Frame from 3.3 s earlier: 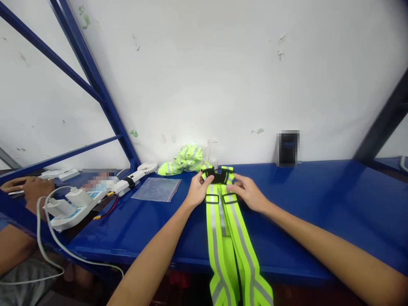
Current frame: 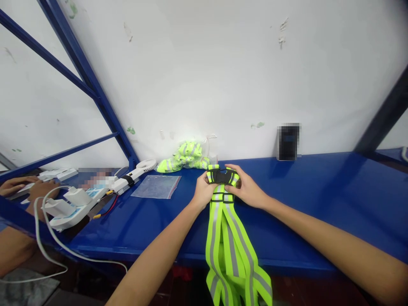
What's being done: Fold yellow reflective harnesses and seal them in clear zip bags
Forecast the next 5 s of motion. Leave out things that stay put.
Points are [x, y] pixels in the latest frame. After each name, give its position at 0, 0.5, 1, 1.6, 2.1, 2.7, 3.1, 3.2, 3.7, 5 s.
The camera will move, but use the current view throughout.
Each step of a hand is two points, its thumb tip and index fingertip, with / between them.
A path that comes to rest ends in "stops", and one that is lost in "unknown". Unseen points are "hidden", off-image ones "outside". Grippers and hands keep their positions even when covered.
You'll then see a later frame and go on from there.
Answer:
left hand: [224, 182]/[219, 173] [222, 180]/[220, 176] [214, 171]/[222, 174] [232, 186]/[231, 184] [230, 185]/[228, 182] [233, 188]/[228, 183] [229, 186]/[225, 175] [228, 186]/[225, 176] [229, 189]/[227, 184] [229, 186]/[229, 182]
right hand: [227, 186]/[224, 167] [226, 180]/[226, 164] [228, 175]/[233, 170] [234, 175]/[238, 170] [234, 176]/[223, 168] [235, 179]/[220, 172] [228, 188]/[217, 182] [227, 185]/[219, 173] [229, 186]/[224, 174] [234, 183]/[226, 176]

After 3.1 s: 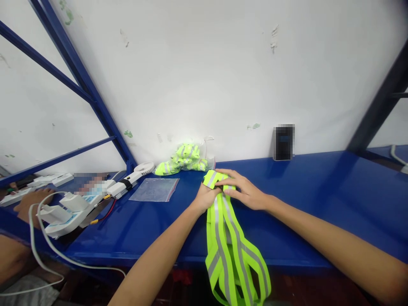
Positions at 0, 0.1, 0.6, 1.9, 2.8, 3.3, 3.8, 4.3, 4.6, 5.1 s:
yellow reflective harness: [228, 235] [228, 236] [229, 235] [228, 234] [228, 222] [225, 220] [226, 223] [227, 220] [224, 216] [226, 216]
left hand: [227, 187]/[223, 177] [226, 187]/[223, 177] [227, 190]/[225, 185] [227, 187]/[227, 183] [225, 187]/[225, 179] [228, 195]/[228, 187] [230, 196]/[230, 187] [223, 181]/[225, 179] [216, 175]/[221, 174] [223, 183]/[224, 179]
right hand: [226, 189]/[215, 184] [225, 187]/[217, 175] [227, 187]/[222, 175] [232, 184]/[223, 178] [227, 183]/[226, 169] [231, 181]/[226, 170] [237, 183]/[224, 175] [229, 186]/[223, 181] [230, 184]/[224, 164] [229, 187]/[222, 169]

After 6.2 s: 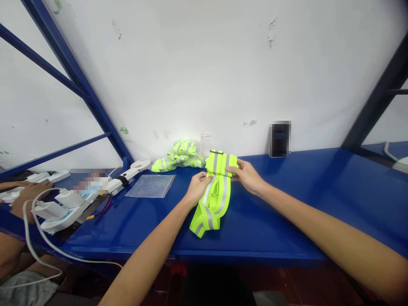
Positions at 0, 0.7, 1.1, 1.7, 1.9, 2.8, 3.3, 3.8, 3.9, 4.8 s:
yellow reflective harness: [215, 190] [214, 194] [218, 192] [217, 183] [217, 179] [228, 177] [232, 171] [226, 184] [225, 186] [218, 189]
left hand: [215, 176]/[211, 178] [219, 186]/[215, 173] [217, 184]/[215, 171] [217, 183]/[214, 172] [214, 179]/[217, 170] [224, 185]/[222, 170] [223, 183]/[219, 179] [225, 182]/[224, 179] [224, 181]/[220, 178] [212, 173]/[209, 175]
right hand: [225, 168]/[224, 163] [226, 183]/[213, 172] [222, 183]/[216, 170] [223, 181]/[221, 168] [227, 179]/[221, 170] [230, 169]/[228, 171] [234, 163]/[233, 165] [226, 173]/[225, 177] [225, 172]/[225, 180] [216, 178]/[215, 180]

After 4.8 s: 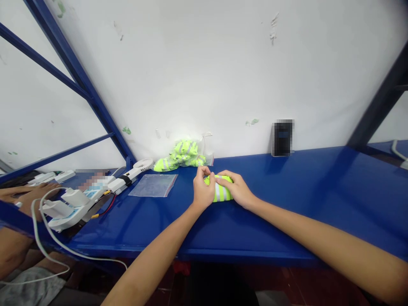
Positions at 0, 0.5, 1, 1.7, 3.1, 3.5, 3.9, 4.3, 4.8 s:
yellow reflective harness: [220, 189] [228, 183] [222, 191] [226, 183] [227, 178] [226, 184] [228, 180] [224, 184] [212, 182]
clear zip bag: [154, 185] [154, 185] [154, 185] [178, 182] [195, 177] [192, 173] [198, 180] [198, 185] [196, 186]
left hand: [213, 173]/[211, 174] [210, 174]/[209, 169] [214, 173]/[211, 182] [203, 182]/[200, 191] [210, 178]/[210, 183] [214, 181]/[216, 183] [226, 196]/[226, 174] [228, 197]/[225, 170] [223, 192]/[221, 172]
right hand: [218, 178]/[216, 180] [225, 168]/[226, 174] [218, 177]/[219, 181] [225, 167]/[225, 174] [228, 164]/[228, 170] [225, 169]/[223, 173] [230, 165]/[231, 169] [228, 170]/[228, 173] [221, 182]/[216, 173]

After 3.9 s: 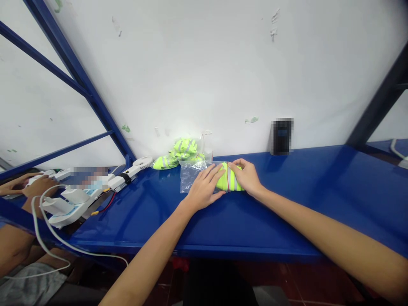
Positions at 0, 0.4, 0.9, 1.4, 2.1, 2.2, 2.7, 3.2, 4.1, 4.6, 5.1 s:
yellow reflective harness: [228, 178] [224, 181] [211, 180] [197, 183] [208, 208] [208, 209] [209, 208] [211, 208] [214, 209] stops
clear zip bag: [198, 177] [198, 182] [195, 184] [197, 185] [209, 205] [209, 205] [209, 204] [213, 204] [214, 205] stops
left hand: [225, 194]/[226, 172] [227, 195]/[225, 168] [222, 189]/[221, 170] [225, 195]/[227, 173] [215, 177]/[217, 182] [214, 178]/[215, 182] [215, 180]/[214, 170] [218, 174]/[217, 178] [221, 174]/[219, 178] [221, 173]/[220, 178] [223, 179]/[223, 182]
right hand: [229, 163]/[231, 167] [228, 168]/[227, 171] [220, 179]/[215, 171] [216, 184]/[216, 187] [221, 181]/[225, 186] [224, 179]/[226, 187] [223, 185]/[221, 182] [221, 180]/[221, 183] [224, 184]/[225, 181] [223, 180]/[223, 181] [224, 180]/[227, 184]

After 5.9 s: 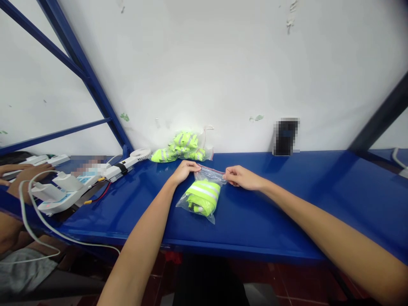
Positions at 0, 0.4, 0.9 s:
clear zip bag: [203, 193] [206, 191] [212, 195]
right hand: [223, 178]/[231, 181] [226, 173]/[233, 184] [224, 191]/[228, 196]

